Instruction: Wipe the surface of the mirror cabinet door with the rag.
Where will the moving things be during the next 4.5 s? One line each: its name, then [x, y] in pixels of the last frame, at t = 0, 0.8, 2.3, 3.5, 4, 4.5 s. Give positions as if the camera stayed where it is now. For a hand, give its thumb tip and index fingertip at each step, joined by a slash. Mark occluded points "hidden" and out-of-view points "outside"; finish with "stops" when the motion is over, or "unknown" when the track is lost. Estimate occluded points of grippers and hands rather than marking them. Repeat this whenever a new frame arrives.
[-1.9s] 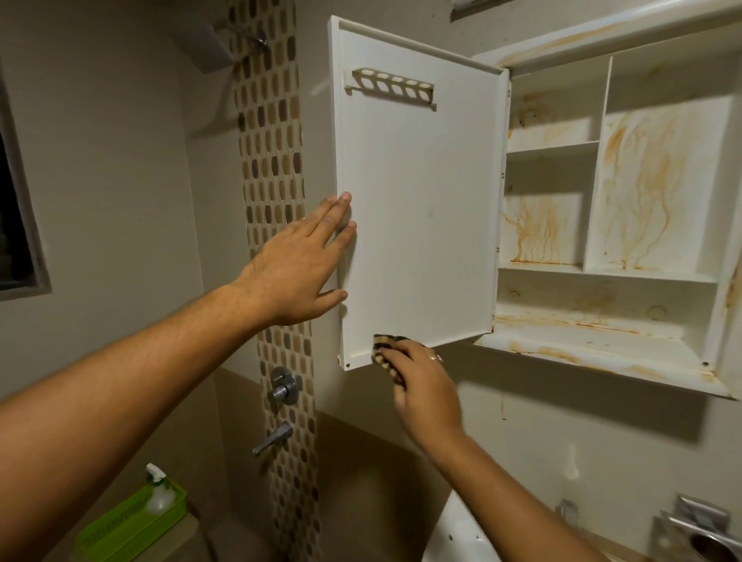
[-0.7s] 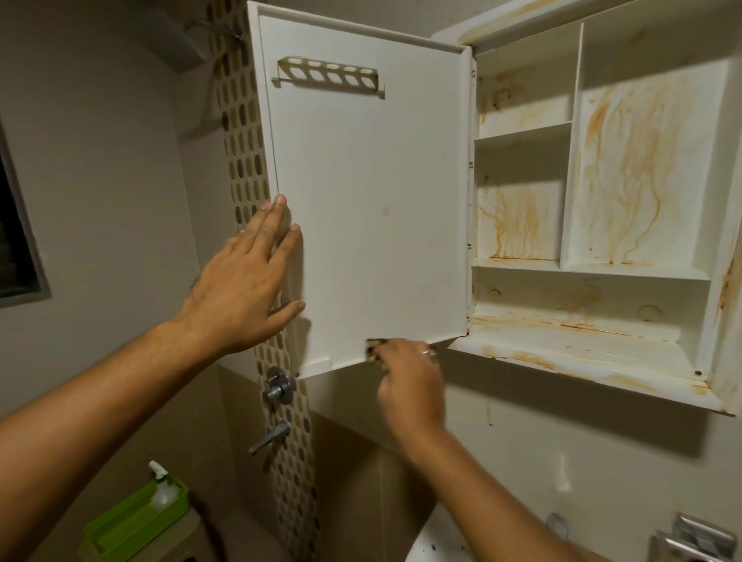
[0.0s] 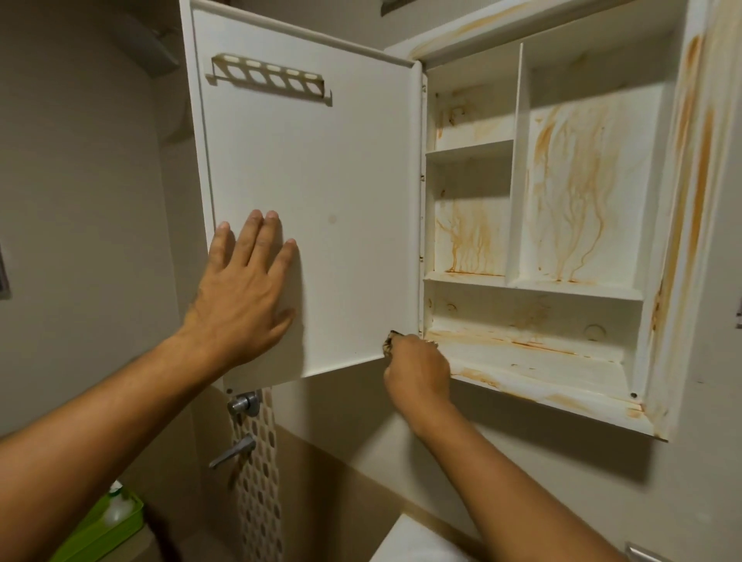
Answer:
brown checkered rag: [392, 344] [396, 302] [372, 101] [273, 44] [203, 53] [256, 56]
white mirror cabinet door: [315, 202] [316, 208] [310, 205] [311, 208] [272, 187] [271, 184]
left hand: [292, 308]/[284, 236] [284, 314]/[280, 243] [204, 9]/outside [140, 2]/[185, 16] outside outside
right hand: [416, 355]/[401, 345] [401, 313]/[399, 283] [354, 151]/[373, 97] [264, 55]/[262, 64] [210, 81]/[198, 61] [271, 87]/[260, 37]

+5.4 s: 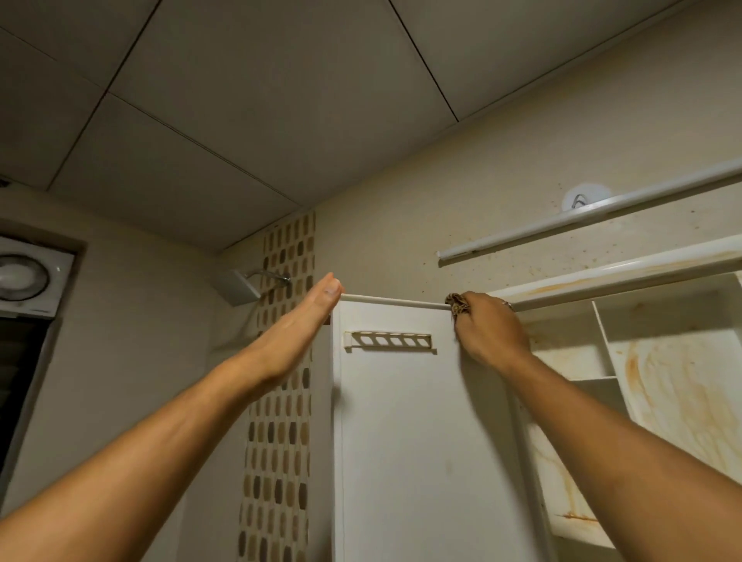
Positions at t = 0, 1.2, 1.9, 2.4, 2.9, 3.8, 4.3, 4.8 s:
brown checkered rag: [457, 305] outside [341, 421] outside outside outside outside [454, 417]
white mirror cabinet door: [429, 446] [436, 488] [437, 481] [430, 451] [442, 477] [438, 479] [439, 484] [458, 487]
left hand: [334, 277]/[335, 270] [267, 347]/[284, 338] [242, 383]/[272, 371] outside/[344, 464] outside/[353, 502] outside/[352, 496] outside/[350, 491] [368, 437]/[368, 388]
right hand: [466, 314]/[457, 314] outside [335, 502]/[319, 448] outside outside outside outside [459, 386]/[471, 382]

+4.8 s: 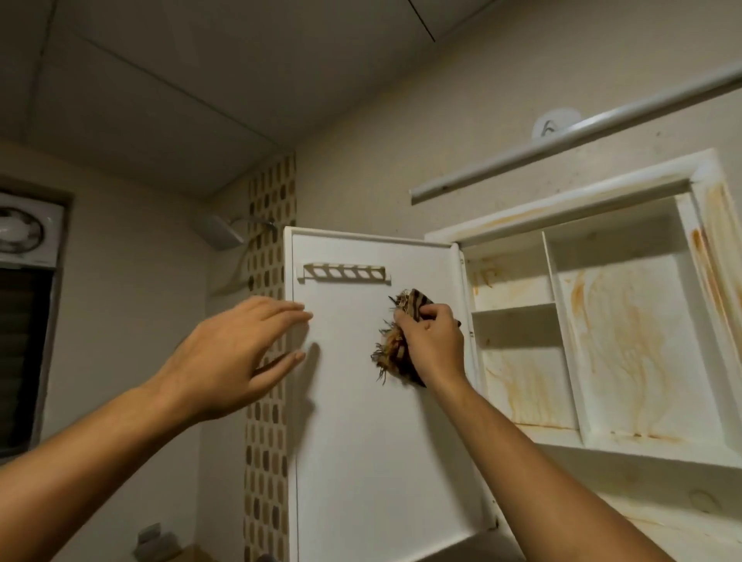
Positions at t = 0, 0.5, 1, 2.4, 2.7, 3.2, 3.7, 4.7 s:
brown checkered rag: [401, 338] [404, 327] [423, 255] [368, 253] [418, 258] [421, 287] [315, 302] [381, 328]
white mirror cabinet door: [383, 388] [389, 374] [387, 363] [366, 362] [370, 361] [369, 359] [368, 371] [368, 387]
left hand: [303, 349]/[310, 311] [308, 238]/[299, 209] [305, 209]/[306, 206] [275, 208]/[295, 197] [280, 213]/[293, 199] [275, 218]/[292, 197] [276, 223]/[290, 211] [273, 269]/[294, 246]
right hand: [405, 311]/[419, 308] [401, 372]/[391, 331] [430, 273]/[426, 259] [373, 267]/[364, 252] [396, 280]/[421, 246] [396, 313]/[420, 270] [259, 351]/[301, 287] [326, 369]/[378, 311]

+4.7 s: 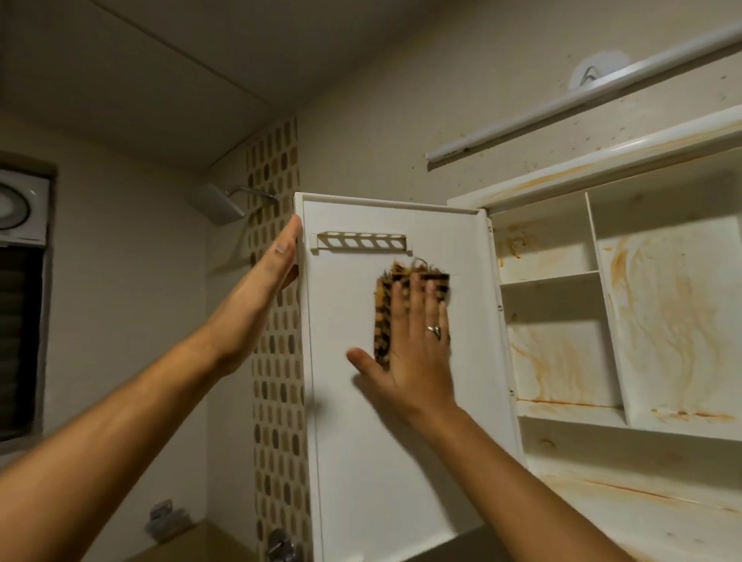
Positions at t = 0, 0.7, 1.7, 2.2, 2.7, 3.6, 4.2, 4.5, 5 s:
brown checkered rag: [408, 304] [465, 333] [472, 385] [418, 451] [471, 481] [399, 558] [496, 522] [491, 514] outside
white mirror cabinet door: [403, 371] [398, 368] [399, 353] [404, 346] stops
left hand: [289, 234]/[309, 209] [288, 329]/[300, 279] [312, 407]/[324, 328] [290, 402]/[309, 339] [299, 443]/[308, 371] [298, 446]/[301, 369] [297, 457]/[300, 370] stops
right hand: [347, 350]/[403, 285] [429, 373]/[465, 313] [421, 432]/[468, 369] [342, 513]/[407, 429] [425, 536]/[468, 461] outside/[411, 555] [528, 535]/[501, 502] [507, 531]/[492, 509] outside/[391, 553]

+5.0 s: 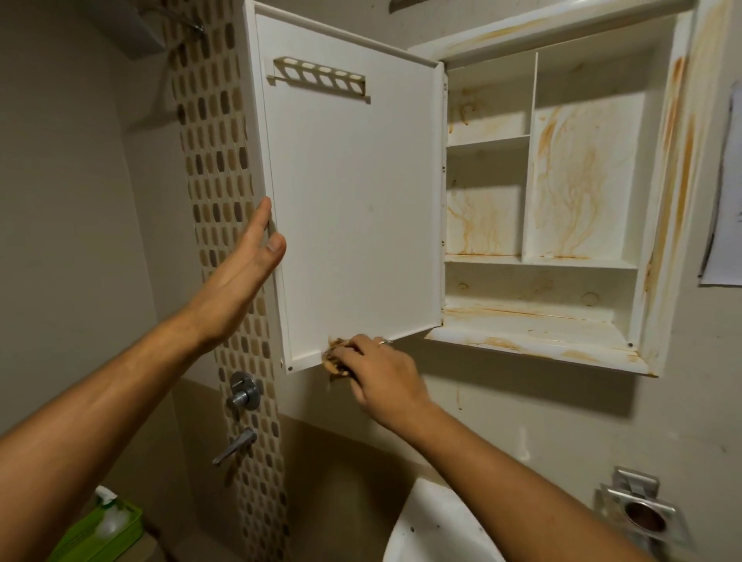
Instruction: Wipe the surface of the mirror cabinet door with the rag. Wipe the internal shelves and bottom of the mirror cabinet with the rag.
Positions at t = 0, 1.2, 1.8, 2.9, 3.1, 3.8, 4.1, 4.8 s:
brown checkered rag: [336, 358] [333, 357] [422, 323] [458, 218] [464, 171] [494, 87] [469, 105] [497, 90]
white mirror cabinet door: [354, 195] [358, 192] [356, 193] [354, 176] stops
left hand: [281, 240]/[270, 195] [285, 243]/[268, 197] [294, 250]/[274, 198] [469, 195]/[450, 167] [470, 153]/[461, 147] [434, 23]/outside [438, 50]/[452, 25] [444, 60]/[455, 22]
right hand: [358, 368]/[342, 347] [344, 371]/[334, 351] [427, 321]/[428, 329] [477, 170]/[468, 173] [539, 149]/[532, 159] [504, 79]/[500, 54] [490, 101]/[485, 75] [480, 116]/[491, 100]

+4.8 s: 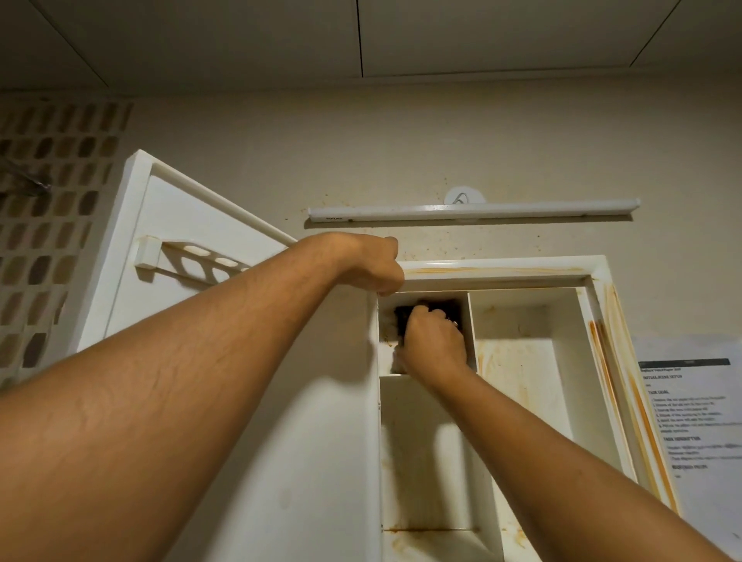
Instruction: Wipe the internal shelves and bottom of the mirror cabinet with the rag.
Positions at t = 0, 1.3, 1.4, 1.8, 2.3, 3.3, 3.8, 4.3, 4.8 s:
brown checkered rag: [424, 317] [388, 336] [395, 349] [391, 341] [415, 336] [408, 367] [389, 364] stops
left hand: [385, 284]/[390, 252] [387, 290]/[388, 250] [387, 289]/[388, 249] [389, 291]/[391, 247] [390, 296]/[391, 253] stops
right hand: [409, 340]/[418, 325] [401, 354]/[380, 347] [413, 350]/[394, 340] [411, 344]/[402, 334] [430, 342]/[423, 334] [420, 359]/[421, 362] [395, 360]/[398, 365] [384, 365]/[382, 368] [389, 364]/[389, 372]

